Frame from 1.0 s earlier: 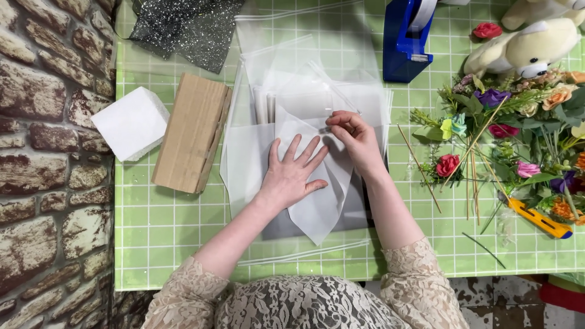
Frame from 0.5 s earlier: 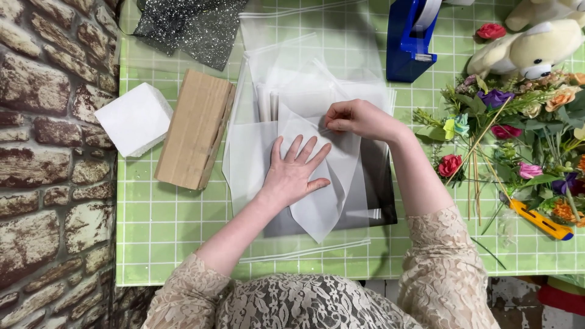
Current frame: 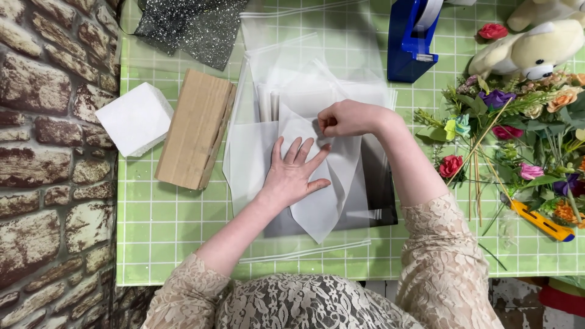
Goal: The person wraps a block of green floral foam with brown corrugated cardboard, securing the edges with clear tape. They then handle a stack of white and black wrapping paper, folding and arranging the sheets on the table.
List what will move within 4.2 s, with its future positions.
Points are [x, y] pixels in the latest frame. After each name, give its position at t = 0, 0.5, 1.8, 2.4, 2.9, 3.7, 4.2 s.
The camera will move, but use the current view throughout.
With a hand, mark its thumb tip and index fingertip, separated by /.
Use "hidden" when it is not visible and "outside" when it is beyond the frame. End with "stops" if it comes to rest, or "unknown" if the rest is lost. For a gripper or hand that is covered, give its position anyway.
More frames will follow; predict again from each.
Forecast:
left hand: [331, 185]/[327, 150] [332, 186]/[331, 148] [331, 185]/[330, 148] [332, 185]/[330, 147] [311, 168]/[316, 145] [286, 180]/[280, 121] [288, 181]/[283, 117]
right hand: [324, 135]/[324, 137] [324, 132]/[323, 135] [327, 131]/[332, 118] [359, 98]/[351, 94] [327, 153]/[324, 138] [328, 158]/[320, 137] [341, 202]/[320, 197]

